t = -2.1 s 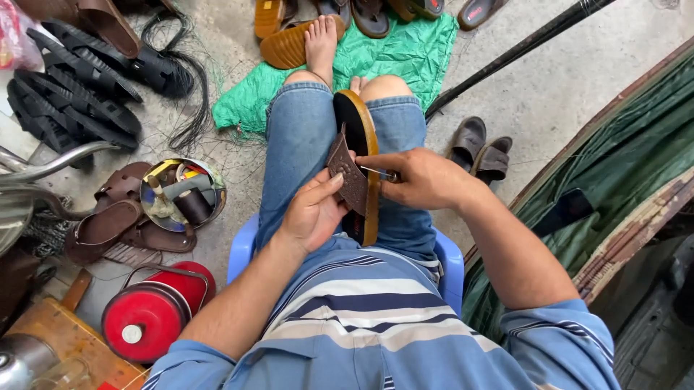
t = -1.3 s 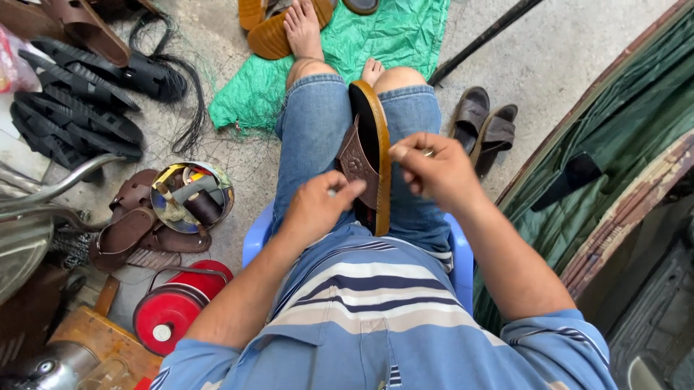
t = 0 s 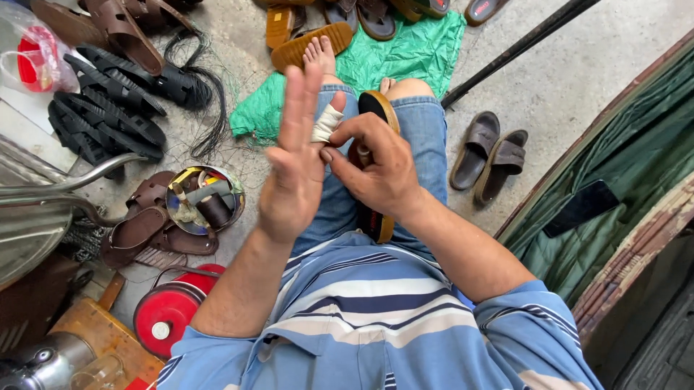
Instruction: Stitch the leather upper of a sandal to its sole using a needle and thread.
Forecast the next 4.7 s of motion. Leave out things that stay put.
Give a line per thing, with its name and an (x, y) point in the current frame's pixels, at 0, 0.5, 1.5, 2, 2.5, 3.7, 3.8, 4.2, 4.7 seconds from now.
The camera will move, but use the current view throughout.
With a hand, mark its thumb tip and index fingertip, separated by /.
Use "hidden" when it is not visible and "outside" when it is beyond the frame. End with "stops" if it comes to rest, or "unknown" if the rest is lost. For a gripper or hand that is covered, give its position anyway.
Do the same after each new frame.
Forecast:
brown leather sandal with tan sole: (376, 163) (376, 163) (372, 160) (374, 159) (378, 159) (387, 152) (387, 152) (383, 154) (385, 157)
stitching awl with brass handle: (364, 152) (399, 172) (410, 179) (407, 180) (411, 181) (402, 180) (408, 184) (399, 177) (410, 182)
length of black stitching thread: (323, 155) (363, 176) (385, 182) (387, 181) (392, 181) (396, 167) (403, 176) (388, 169) (398, 177)
left hand: (271, 150)/(294, 69) (356, 157)/(360, 116) (382, 194)/(379, 181) (384, 191)/(381, 185) (396, 189)/(392, 187) (388, 186)/(388, 187) (403, 178)/(408, 175) (382, 176)/(377, 162) (381, 180)/(404, 172)
right hand: (325, 148)/(336, 144) (371, 175)/(377, 150) (419, 187)/(404, 178) (420, 189)/(401, 179) (423, 193)/(406, 180) (407, 190)/(396, 178) (406, 194)/(398, 181) (402, 189)/(397, 176) (414, 199)/(403, 181)

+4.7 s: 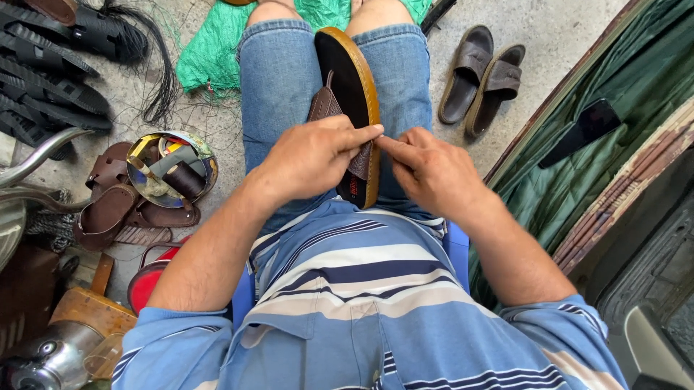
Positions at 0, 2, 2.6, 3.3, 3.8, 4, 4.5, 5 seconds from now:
brown leather sandal with tan sole: (351, 116) (345, 109) (345, 109) (343, 113) (347, 112) (339, 115) stops
stitching awl with brass handle: (386, 142) hidden (394, 169) (412, 137) (411, 134) (421, 151) (397, 142) (376, 133)
length of black stitching thread: (371, 139) (387, 135) (359, 159) (369, 143) (367, 133) (378, 158) (307, 134) (349, 137)
left hand: (350, 144)/(377, 131) (332, 164)/(334, 163) (332, 155)/(339, 163) (353, 155)/(350, 133) (339, 145)/(351, 132) (370, 170)/(367, 139) unknown
right hand: (393, 162)/(378, 141) (479, 105)/(473, 84) (375, 168)/(376, 160) (381, 140)/(379, 137) (381, 140)/(382, 139) (384, 154)/(387, 158) (422, 132)/(404, 102) (388, 144)/(367, 135)

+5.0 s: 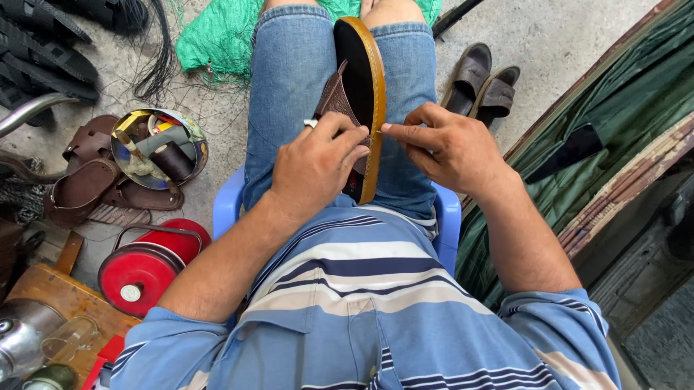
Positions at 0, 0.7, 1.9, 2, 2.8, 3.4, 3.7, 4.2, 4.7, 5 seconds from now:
brown leather sandal with tan sole: (357, 108) (362, 111) (382, 110) (382, 110) (373, 115) (369, 111) (364, 108) stops
stitching awl with brass handle: (395, 131) (401, 134) (411, 131) (408, 133) (397, 135) (435, 132) (429, 131) (387, 147) (406, 137) (418, 132)
length of black stitching thread: (369, 132) (382, 140) (403, 123) (400, 133) (383, 127) (385, 132) (383, 137) (358, 140) (397, 130) (378, 130)
left hand: (366, 145)/(362, 132) (382, 147)/(386, 143) (384, 144)/(386, 144) (391, 138)/(401, 134) (372, 137)/(390, 117) (363, 151)/(369, 112) (355, 151)/(364, 115) (350, 147)/(354, 118) (342, 147)/(339, 148) (340, 148)/(340, 145)
right hand: (405, 143)/(387, 132) (412, 141)/(394, 130) (408, 145)/(392, 128) (407, 145)/(394, 128) (407, 150)/(392, 129) (404, 135)/(406, 128) (407, 136)/(408, 139) (372, 147)/(364, 133) (692, 33)/(680, 14) (400, 136)/(398, 129)

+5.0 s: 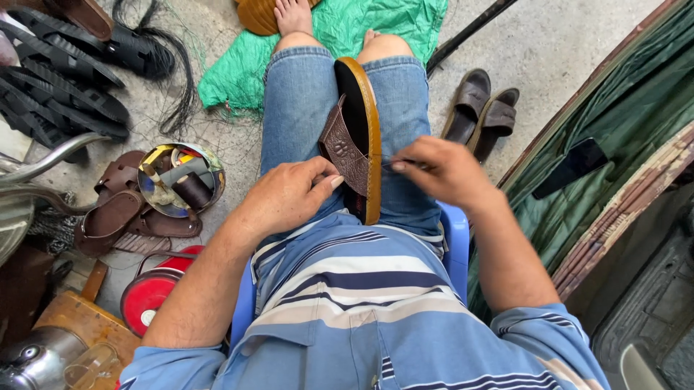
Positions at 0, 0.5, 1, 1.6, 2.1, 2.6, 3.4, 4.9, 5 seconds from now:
stitching awl with brass handle: (410, 163) (404, 159) (417, 164) (400, 161) (385, 157) (395, 155) (388, 158) (420, 147) (426, 146)
length of black stitching thread: (371, 163) (365, 166) (378, 163) (373, 143) (362, 160) (381, 163) (363, 164) (376, 153) (376, 152)
left hand: (334, 181)/(336, 177) (328, 186)/(329, 184) (368, 178)/(361, 152) (320, 136)/(328, 142) (359, 175)/(356, 152) (382, 167)/(381, 165) (343, 181)/(338, 179) (350, 178)/(356, 147) (348, 182)/(356, 151)
right hand: (393, 167)/(391, 161) (397, 161)/(386, 143) (385, 165)/(383, 158) (424, 152)/(407, 127) (397, 164)/(381, 156) (407, 166)/(386, 152) (404, 167)/(388, 159) (392, 151)/(394, 147) (396, 149)/(397, 146)

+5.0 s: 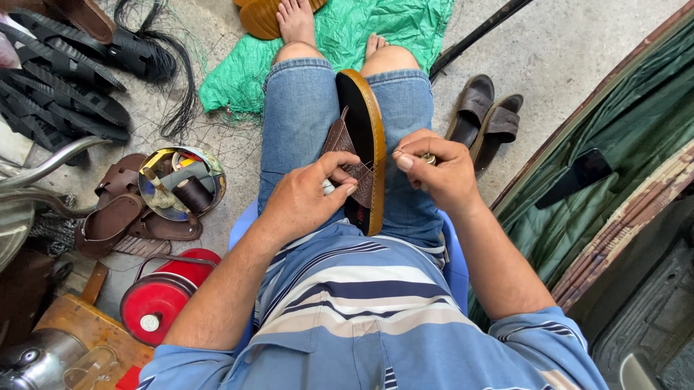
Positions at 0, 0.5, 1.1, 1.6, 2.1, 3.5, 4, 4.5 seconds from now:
stitching awl with brass handle: (427, 158) (379, 178) (434, 156) (410, 167) (420, 170) (393, 163) (384, 162) (380, 164)
length of black stitching thread: (376, 164) (355, 171) (374, 168) (371, 167) (382, 174) (286, 157) (351, 159) (369, 164)
left hand: (349, 194)/(357, 163) (347, 172)/(347, 149) (327, 195)/(333, 191) (364, 185)/(356, 154) (358, 173)/(363, 164) (377, 179)/(379, 175) (337, 186)/(333, 185) (359, 174)/(374, 151)
right hand: (397, 160)/(398, 158) (361, 172)/(356, 164) (430, 140)/(427, 124) (380, 162)/(378, 162) (395, 172)/(390, 163) (403, 167)/(388, 161) (397, 175)/(384, 167) (394, 177)/(380, 165)

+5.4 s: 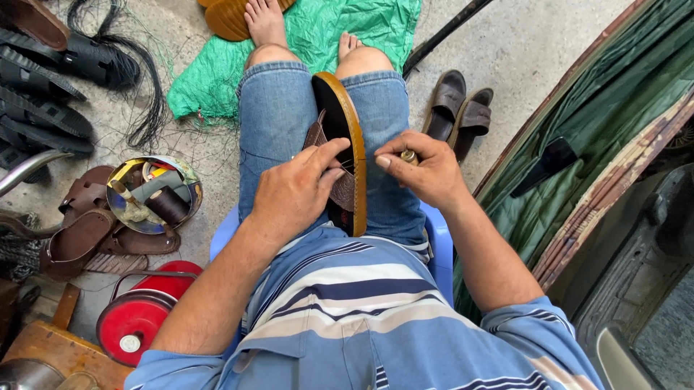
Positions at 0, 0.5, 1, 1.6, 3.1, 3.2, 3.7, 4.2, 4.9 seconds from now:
stitching awl with brass handle: (408, 156) (367, 173) (382, 165) (400, 156) (368, 147) (368, 147) (367, 149) (367, 152) (388, 151)
length of black stitching thread: (361, 159) (343, 168) (369, 157) (353, 160) (285, 107) (284, 106) (288, 110) (312, 109) (312, 107)
left hand: (339, 174)/(346, 144) (337, 172)/(335, 143) (327, 175)/(316, 187) (354, 193)/(335, 151) (348, 160)/(349, 158) (354, 159)/(355, 157) (358, 161)/(360, 160) (333, 168)/(343, 171) (347, 147)/(368, 133)
right hand: (377, 159)/(380, 152) (346, 175)/(341, 163) (655, 63)/(639, 41) (368, 164)/(367, 152) (389, 156)/(365, 145) (389, 158)/(362, 146) (382, 156)/(369, 149) (381, 164)/(370, 155) (412, 165)/(384, 152)

